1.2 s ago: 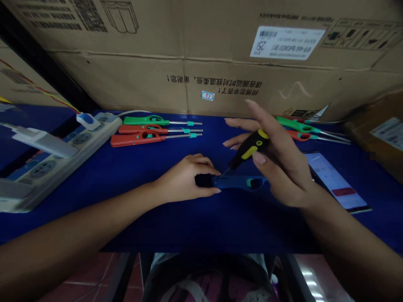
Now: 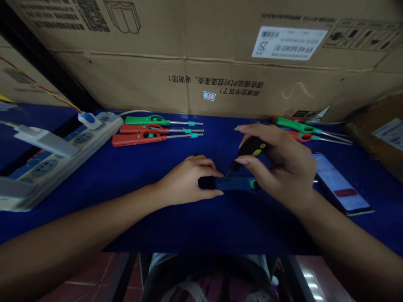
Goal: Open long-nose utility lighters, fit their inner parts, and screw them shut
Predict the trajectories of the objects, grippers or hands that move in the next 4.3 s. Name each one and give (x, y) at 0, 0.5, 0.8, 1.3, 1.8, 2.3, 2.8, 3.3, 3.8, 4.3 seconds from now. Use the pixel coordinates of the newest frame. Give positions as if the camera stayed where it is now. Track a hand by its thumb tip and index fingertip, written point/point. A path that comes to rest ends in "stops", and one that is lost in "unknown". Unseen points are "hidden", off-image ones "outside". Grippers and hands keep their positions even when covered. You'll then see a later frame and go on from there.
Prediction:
right hand: (241, 160)/(239, 125) (244, 165)/(235, 127) (244, 164)/(239, 127) (247, 161)/(242, 119) (243, 166)/(244, 129) (249, 161)/(239, 125) (245, 167)/(240, 132) (245, 161)/(240, 133) (246, 167)/(238, 126) (245, 170)/(240, 127)

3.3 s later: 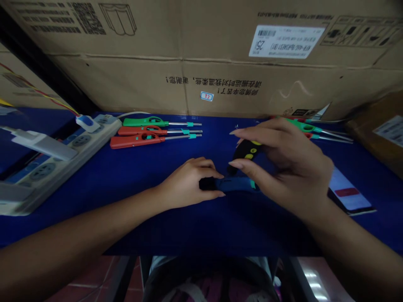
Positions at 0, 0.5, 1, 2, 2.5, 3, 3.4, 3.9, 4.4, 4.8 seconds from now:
black and yellow screwdriver: (243, 155) (241, 153) (244, 156) (253, 150) (241, 150) (234, 155) stops
blue utility lighter: (250, 185) (250, 184) (249, 184) (246, 186) (236, 181) (226, 165) (228, 166) (225, 168) (224, 168) (224, 158)
left hand: (224, 195)/(225, 180) (225, 195)/(225, 181) (225, 195)/(225, 180) (209, 193)/(208, 181) (212, 183)/(210, 177) (205, 169)/(203, 165) (207, 168)/(206, 165) (212, 170)/(208, 171) (211, 170)/(208, 170) (204, 154)/(197, 162)
right hand: (242, 162)/(236, 135) (243, 168)/(234, 127) (242, 172)/(235, 128) (254, 153)/(255, 120) (244, 151)/(237, 148) (258, 163)/(259, 163) (250, 174)/(254, 180) (230, 176)/(231, 177) (229, 176)/(232, 180) (231, 161)/(226, 158)

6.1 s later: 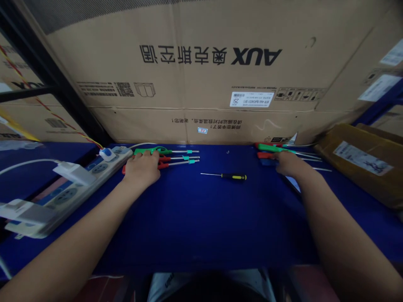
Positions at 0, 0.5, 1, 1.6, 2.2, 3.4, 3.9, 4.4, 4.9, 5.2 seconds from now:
black and yellow screwdriver: (225, 176) (223, 176) (238, 161) (228, 167) stops
red utility lighter body: (151, 166) (166, 173) (180, 180) (203, 191) (205, 193) (208, 191) (207, 186) (212, 198) stops
small lighter fuel tank: hidden hidden hidden hidden (194, 195) (201, 182) (201, 182) (202, 183) (195, 177) (198, 182)
metal lighter nozzle with wire: (185, 163) (198, 169) (211, 175) (222, 183) (235, 192) hidden hidden (241, 179) (245, 180) (239, 185)
small green lighter trigger: hidden hidden hidden (209, 190) (215, 190) (218, 196) (217, 190) (216, 185) stops
right hand: (266, 161)/(267, 156) (230, 177)/(226, 171) (246, 166)/(241, 164) (221, 198)/(226, 192) (225, 174)/(226, 178) (230, 178)/(227, 178) (225, 191)/(228, 187) (233, 178)/(234, 179) (240, 182)/(238, 181) (233, 185)/(233, 185)

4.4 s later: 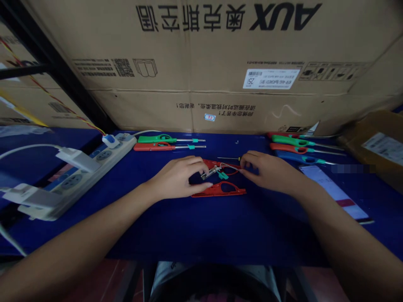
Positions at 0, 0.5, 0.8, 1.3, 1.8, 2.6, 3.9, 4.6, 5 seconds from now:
small lighter fuel tank: (208, 174) (200, 167) (204, 173) (207, 173) (207, 173) (210, 173) (202, 176) (206, 180) (201, 176)
metal lighter nozzle with wire: (251, 171) (255, 172) (248, 177) (247, 177) (251, 179) (264, 180) (271, 180) stops
small green lighter trigger: (223, 175) (223, 175) (223, 175) (224, 177) (238, 172) (239, 175) stops
left hand: (211, 183)/(207, 176) (201, 171)/(200, 168) (202, 177)/(203, 171) (207, 202)/(207, 193) (206, 171)/(205, 168) (209, 176)/(215, 173) (203, 179)/(206, 176) (211, 182)/(216, 179) (205, 178)/(211, 176)
right hand: (242, 170)/(243, 171) (249, 174)/(247, 173) (242, 178)/(241, 177) (231, 178)/(232, 182) (243, 166)/(246, 171) (229, 179)/(225, 177) (229, 175)/(228, 174) (222, 181)/(219, 180) (228, 175)/(224, 173)

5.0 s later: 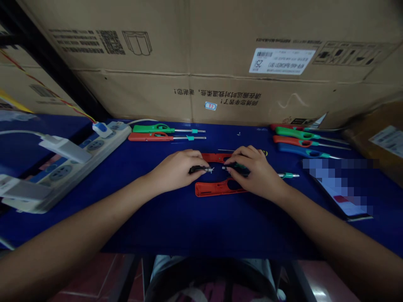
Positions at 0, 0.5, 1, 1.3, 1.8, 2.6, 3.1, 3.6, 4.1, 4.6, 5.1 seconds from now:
red utility lighter body: (222, 188) (222, 188) (222, 188) (222, 188) (222, 188) (218, 175) (219, 180) (220, 182) (220, 180) (221, 182) (220, 176)
metal lighter nozzle with wire: (277, 174) (277, 175) (277, 175) (277, 175) (277, 175) (277, 180) (278, 183) (281, 185) (273, 184) (265, 183) (259, 182)
left hand: (204, 171)/(211, 168) (207, 168)/(208, 166) (201, 165)/(206, 163) (203, 164)/(207, 163) (206, 166)/(207, 166) (207, 184)/(209, 176) (213, 188)/(217, 180) (216, 189)/(217, 184) (214, 189)/(222, 171) (216, 189)/(220, 181) (209, 183)/(221, 175)
right hand: (229, 168)/(225, 166) (230, 166)/(227, 166) (229, 168)/(226, 168) (229, 168)/(226, 169) (229, 168)/(227, 169) (246, 163)/(242, 162) (232, 177)/(225, 178) (229, 179)/(221, 185) (236, 175)/(233, 176) (231, 177)/(231, 181) (251, 187)/(257, 184)

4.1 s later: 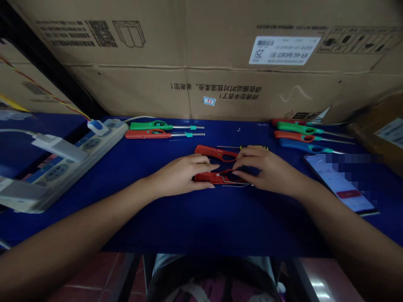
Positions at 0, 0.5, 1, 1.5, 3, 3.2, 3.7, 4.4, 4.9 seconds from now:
metal lighter nozzle with wire: (273, 181) (266, 180) (259, 179) (254, 176) (254, 175) (254, 176) (254, 177) (259, 187) (259, 187)
left hand: (213, 186)/(221, 168) (215, 186)/(219, 179) (208, 181)/(220, 172) (204, 178)/(217, 175) (203, 178)/(217, 174) (203, 178)/(217, 174) (205, 179)/(218, 176) (209, 188)/(222, 184) (210, 192)/(218, 186)
right hand: (235, 172)/(233, 173) (230, 174)/(230, 178) (251, 184)/(257, 181) (248, 177)/(244, 179) (248, 175)/(245, 177) (247, 177)/(246, 178) (240, 173)/(241, 178) (245, 170)/(245, 173) (244, 166)/(245, 161)

